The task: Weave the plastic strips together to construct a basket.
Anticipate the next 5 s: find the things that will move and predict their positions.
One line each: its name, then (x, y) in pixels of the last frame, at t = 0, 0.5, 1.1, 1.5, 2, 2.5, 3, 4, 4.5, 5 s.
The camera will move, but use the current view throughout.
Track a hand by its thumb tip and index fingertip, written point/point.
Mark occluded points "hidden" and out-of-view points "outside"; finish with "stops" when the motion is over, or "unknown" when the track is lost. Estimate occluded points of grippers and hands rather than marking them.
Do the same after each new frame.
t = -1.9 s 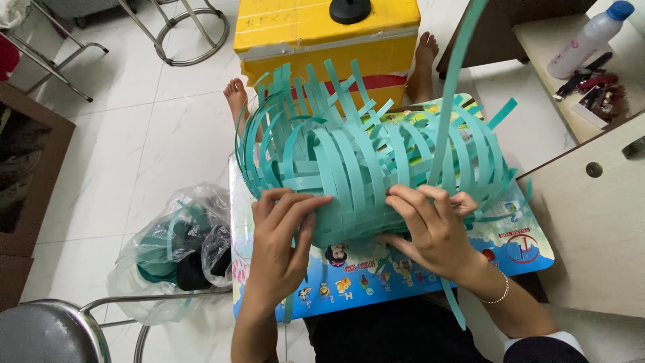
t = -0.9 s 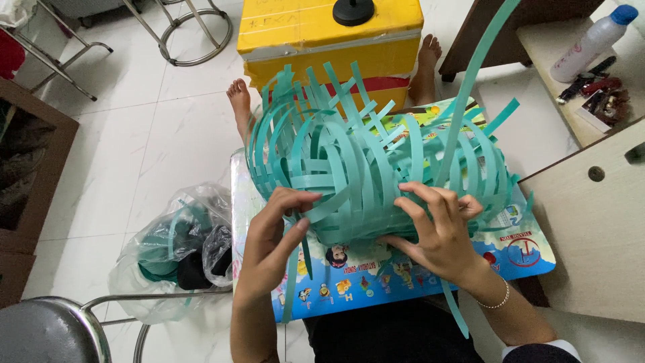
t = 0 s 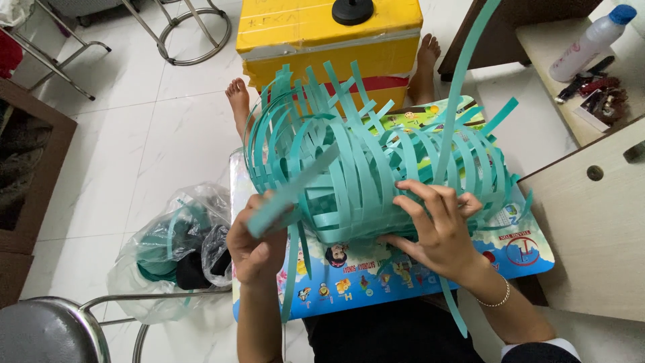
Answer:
left hand: (266, 249)/(272, 223) (337, 235)/(325, 228) (344, 226)/(321, 224) (311, 227)/(319, 220) (346, 207)/(352, 192) (356, 203)/(368, 165) (335, 201)/(327, 145) (327, 198)/(348, 178) (355, 200)/(360, 173) (361, 201)/(358, 200)
right hand: (383, 231)/(394, 199) (378, 232)/(389, 197) (384, 232)/(399, 200) (385, 231)/(395, 202) (378, 236)/(397, 200) (373, 218)/(371, 207) (357, 202)/(360, 190) (361, 176)/(363, 179) (357, 183)/(362, 184) (396, 211)/(391, 211)

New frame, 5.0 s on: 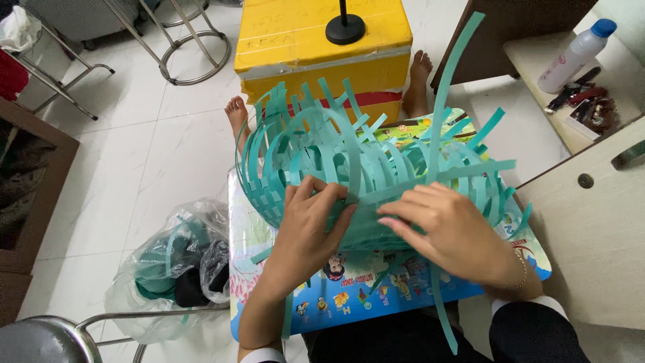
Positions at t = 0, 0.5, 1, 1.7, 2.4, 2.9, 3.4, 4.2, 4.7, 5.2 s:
left hand: (352, 207)/(349, 206) (350, 204)/(349, 203) (338, 193)/(337, 191) (335, 187)/(331, 174) (343, 189)/(340, 177) (352, 204)/(358, 178) (361, 212)/(360, 201) (352, 203)/(353, 200) (349, 204)/(353, 202) (344, 198)/(352, 176)
right hand: (384, 215)/(381, 215) (376, 204)/(374, 199) (360, 191)/(370, 176) (378, 175)/(376, 174) (370, 166)/(368, 168) (367, 170)/(365, 177) (362, 188)/(367, 194) (381, 202)/(379, 200) (364, 193)/(389, 197) (358, 190)/(377, 184)

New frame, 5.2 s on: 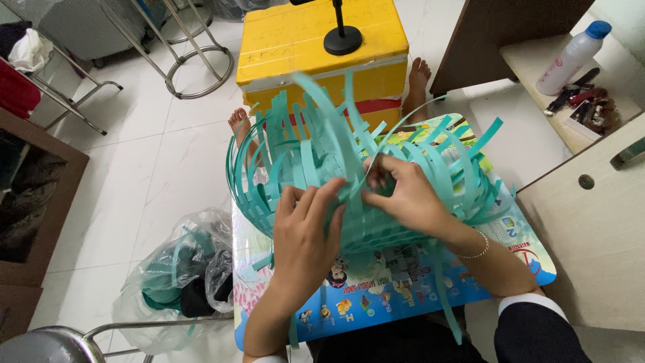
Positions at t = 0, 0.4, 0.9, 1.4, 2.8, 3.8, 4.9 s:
partly woven teal plastic strip basket: (361, 188) (357, 188) (355, 188) (363, 187) (349, 196) stops
left hand: (340, 202)/(346, 181) (335, 203)/(328, 166) (332, 202)/(346, 184) (340, 205)/(349, 187) (340, 220)/(343, 175) (313, 241)/(356, 200) (333, 218)/(347, 197)
right hand: (355, 195)/(373, 188) (364, 173)/(374, 184) (370, 185)/(375, 190) (371, 172)/(366, 171) (383, 241)/(373, 222) (351, 206)/(355, 192) (354, 202)/(363, 191)

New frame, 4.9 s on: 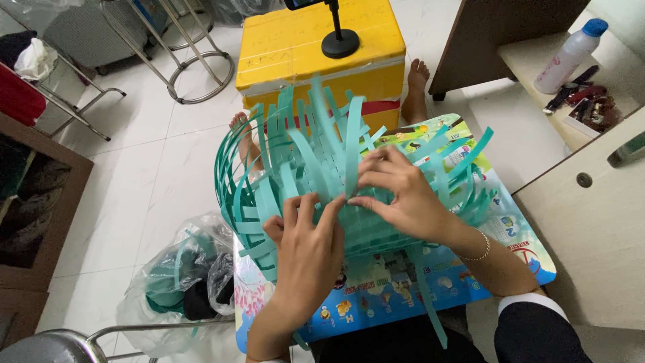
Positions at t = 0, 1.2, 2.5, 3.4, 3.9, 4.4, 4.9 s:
left hand: (330, 220)/(344, 199) (343, 203)/(334, 214) (326, 200)/(323, 218) (340, 201)/(334, 216) (353, 209)/(346, 214) (329, 196)/(322, 206) (335, 202)/(331, 207)
right hand: (350, 204)/(360, 192) (376, 240)/(366, 219) (361, 222)/(374, 208) (351, 200)/(371, 192) (348, 195)/(369, 190) (361, 198)/(367, 190) (359, 187)/(369, 194)

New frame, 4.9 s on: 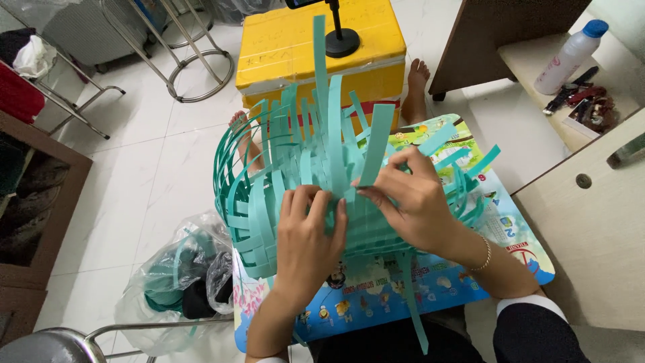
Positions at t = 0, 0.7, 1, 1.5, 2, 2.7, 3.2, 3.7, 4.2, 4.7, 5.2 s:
left hand: (337, 201)/(333, 205) (336, 187)/(331, 188) (323, 188)/(317, 186) (324, 191)/(319, 191) (331, 200)/(329, 200) (315, 194)/(311, 185) (342, 202)/(342, 180) (332, 200)/(366, 179) (330, 206)/(360, 186) (348, 209)/(340, 198) (393, 208)/(374, 191)
right hand: (361, 185)/(371, 193) (371, 185)/(371, 177) (398, 168)/(391, 159) (369, 198)/(364, 187) (361, 182)/(367, 174) (364, 190)/(366, 186) (366, 194)/(364, 182) (369, 189)/(394, 200) (372, 196)/(392, 193) (390, 169)/(416, 173) (387, 194)/(403, 194)

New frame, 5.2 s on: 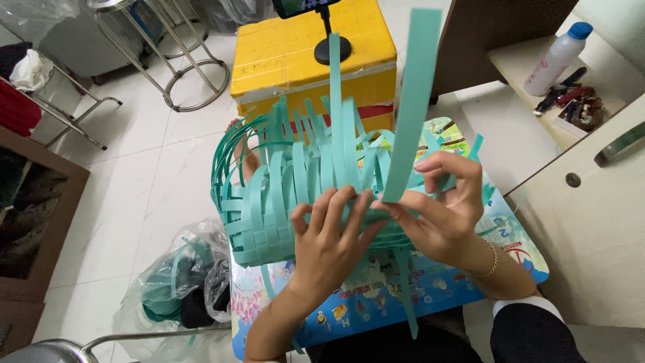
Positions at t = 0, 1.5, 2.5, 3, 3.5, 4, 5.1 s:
partly woven teal plastic strip basket: (341, 192) (335, 204) (327, 211) (323, 215) (322, 215) (326, 217) (327, 211)
left hand: (386, 214)/(366, 197) (378, 232)/(360, 239) (367, 223)/(334, 247) (346, 221)/(328, 257) (341, 214)/(328, 225) (364, 220)/(330, 207) (354, 230)/(335, 222)
right hand: (377, 200)/(393, 200) (386, 204)/(396, 190) (384, 212)/(383, 206) (383, 222)/(382, 214) (373, 214)/(382, 208) (364, 216)/(380, 212) (370, 182)/(375, 185)

